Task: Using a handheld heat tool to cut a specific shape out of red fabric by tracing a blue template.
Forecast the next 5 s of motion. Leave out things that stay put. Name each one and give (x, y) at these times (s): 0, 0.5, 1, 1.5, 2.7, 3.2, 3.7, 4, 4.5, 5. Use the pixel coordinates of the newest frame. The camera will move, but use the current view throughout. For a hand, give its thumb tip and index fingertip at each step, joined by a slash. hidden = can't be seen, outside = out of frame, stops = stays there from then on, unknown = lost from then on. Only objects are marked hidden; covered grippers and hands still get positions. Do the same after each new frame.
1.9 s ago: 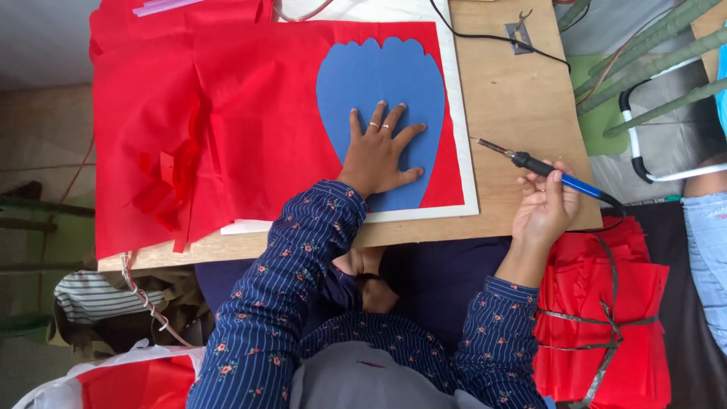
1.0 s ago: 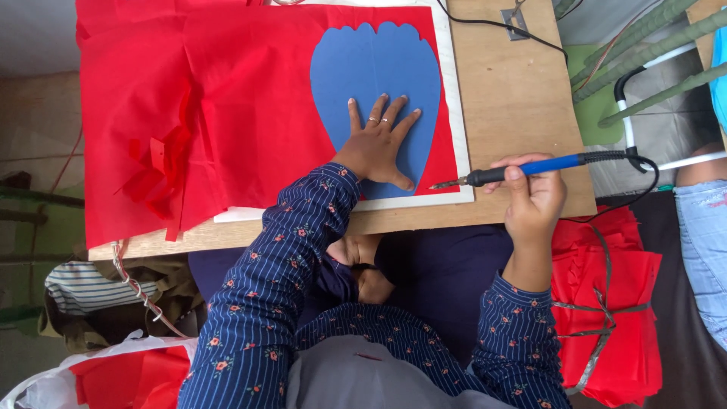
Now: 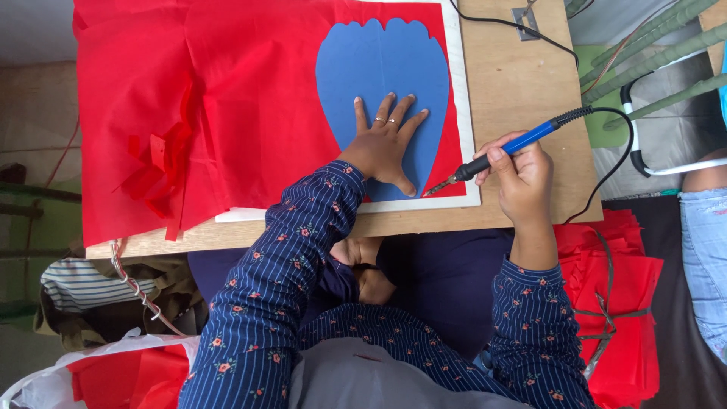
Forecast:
blue-handled soldering iron: (502, 151) (500, 149) (500, 144) (498, 141) (492, 143) (495, 137) (496, 132) (491, 137) stops
left hand: (417, 196)/(425, 111) (417, 196)/(425, 111) (417, 197)/(425, 112) (415, 198)/(427, 117) (416, 197)/(427, 132) (416, 197)/(427, 132) (415, 197)/(428, 129) (414, 198)/(430, 128) (413, 197)/(431, 125) (413, 198)/(432, 121)
right hand: (494, 146)/(496, 147) (491, 145)/(493, 147) (491, 139)/(491, 140) (489, 136)/(491, 136) (482, 140)/(483, 144) (482, 134)/(484, 137) (486, 128)/(488, 131) (480, 135)/(484, 136) (472, 140)/(475, 145) (477, 135)/(478, 139)

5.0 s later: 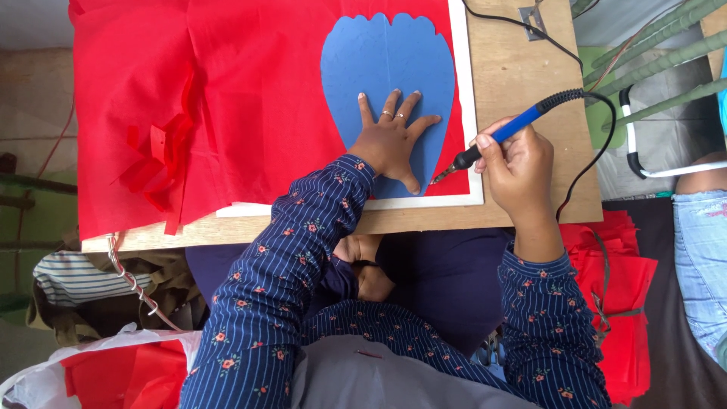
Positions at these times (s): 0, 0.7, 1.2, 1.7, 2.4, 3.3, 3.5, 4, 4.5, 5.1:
blue-handled soldering iron: (495, 139) (499, 127) (493, 133) (498, 115) (494, 132) (487, 158) (497, 134) (486, 151) (485, 157) (505, 103)
right hand: (485, 133)/(486, 137) (492, 122)/(496, 123) (484, 128)/(487, 128) (492, 110)/(495, 110) (484, 125)/(488, 127) (473, 155)/(478, 155) (487, 129)/(491, 133) (472, 148)/(477, 148) (474, 152)/(479, 153) (498, 95)/(501, 100)

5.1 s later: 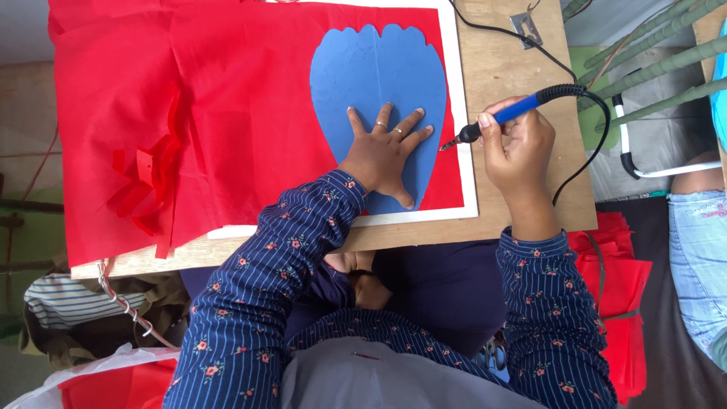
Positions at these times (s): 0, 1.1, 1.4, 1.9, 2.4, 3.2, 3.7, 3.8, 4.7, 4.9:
blue-handled soldering iron: (495, 119) (486, 147) (494, 110) (489, 115) (489, 118) (492, 110) (497, 85) (490, 98) (498, 78) (499, 72)
left hand: (412, 207)/(430, 130) (411, 207)/(431, 130) (411, 208)/(430, 131) (416, 185)/(429, 131) (417, 139)/(424, 127) (421, 128)/(429, 115) (429, 128)/(437, 98) (426, 129)/(436, 101) (425, 134)/(432, 102) (430, 132)/(432, 100)
right hand: (488, 112)/(491, 116) (472, 143)/(477, 144) (487, 105)/(489, 105) (483, 109)/(486, 110) (482, 110)/(486, 114) (486, 104)/(490, 105) (486, 78)/(493, 83) (479, 94)/(487, 91) (492, 73)/(495, 74) (488, 65)/(494, 71)

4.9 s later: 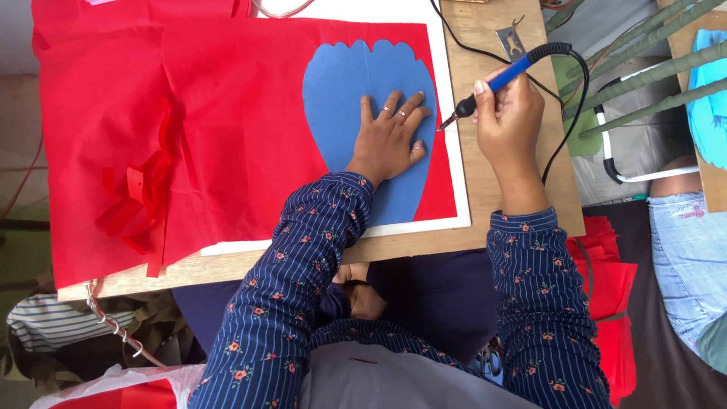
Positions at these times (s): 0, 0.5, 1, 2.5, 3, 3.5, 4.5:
blue-handled soldering iron: (490, 87) (478, 120) (486, 83) (487, 70) (478, 152) (466, 163) (474, 161)
right hand: (479, 81)/(484, 86) (469, 114)/(473, 115) (479, 76)/(482, 77) (480, 62)/(482, 65) (469, 140)/(475, 148) (456, 151)/(466, 163) (467, 146)/(473, 160)

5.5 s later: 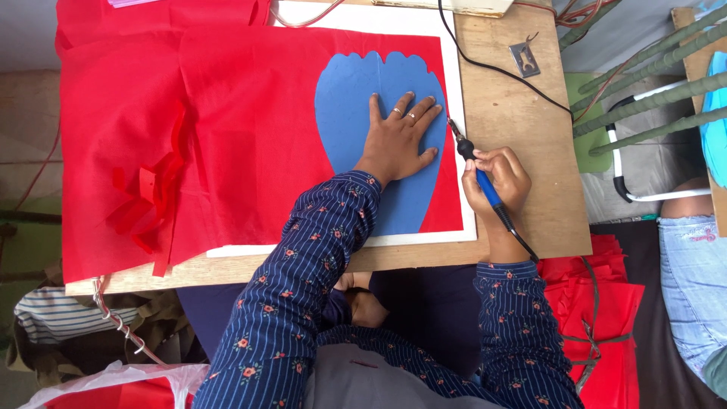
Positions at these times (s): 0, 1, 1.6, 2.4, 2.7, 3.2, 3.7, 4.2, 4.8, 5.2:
blue-handled soldering iron: (478, 173) (506, 105) (504, 105) (505, 109) (501, 114) (499, 120) (498, 129) (493, 138) (488, 147) (483, 155)
right hand: (471, 158)/(477, 170) (490, 98)/(500, 97) (487, 98)/(497, 96) (488, 102)/(499, 101) (487, 107)/(497, 107) (488, 114)/(498, 113) (487, 123)/(497, 122) (483, 131)/(493, 131) (476, 141)/(487, 144) (472, 150)/(482, 151)

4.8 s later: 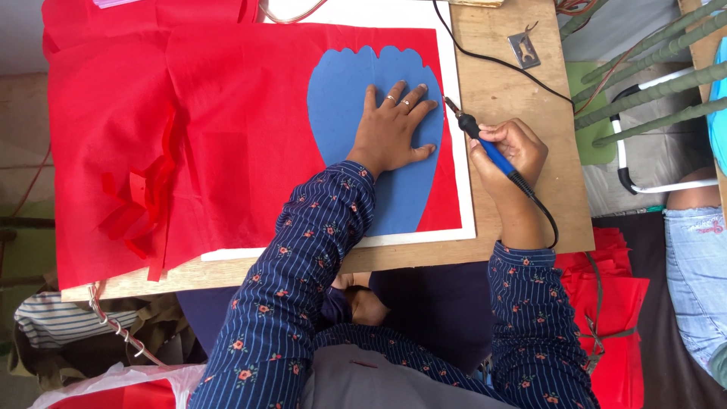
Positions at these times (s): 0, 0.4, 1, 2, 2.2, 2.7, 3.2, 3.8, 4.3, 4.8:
blue-handled soldering iron: (485, 144) (481, 153) (477, 163) (482, 166) (482, 169) (482, 177) (478, 180) (472, 188) (469, 192) (472, 198)
left hand: (431, 147)/(432, 107) (431, 147)/(432, 107) (430, 146)/(434, 108) (431, 148)/(434, 114) (431, 147)/(432, 117) (433, 145)/(433, 126) (424, 171)/(432, 129) (423, 176)/(432, 133) stops
right hand: (473, 138)/(484, 141) (469, 147)/(479, 149) (467, 158)/(474, 161) (471, 158)/(480, 162) (472, 161)/(479, 166) (472, 169)/(479, 173) (469, 172)/(476, 177) (465, 180)/(469, 185) (462, 184)/(465, 190) (464, 190)/(467, 197)

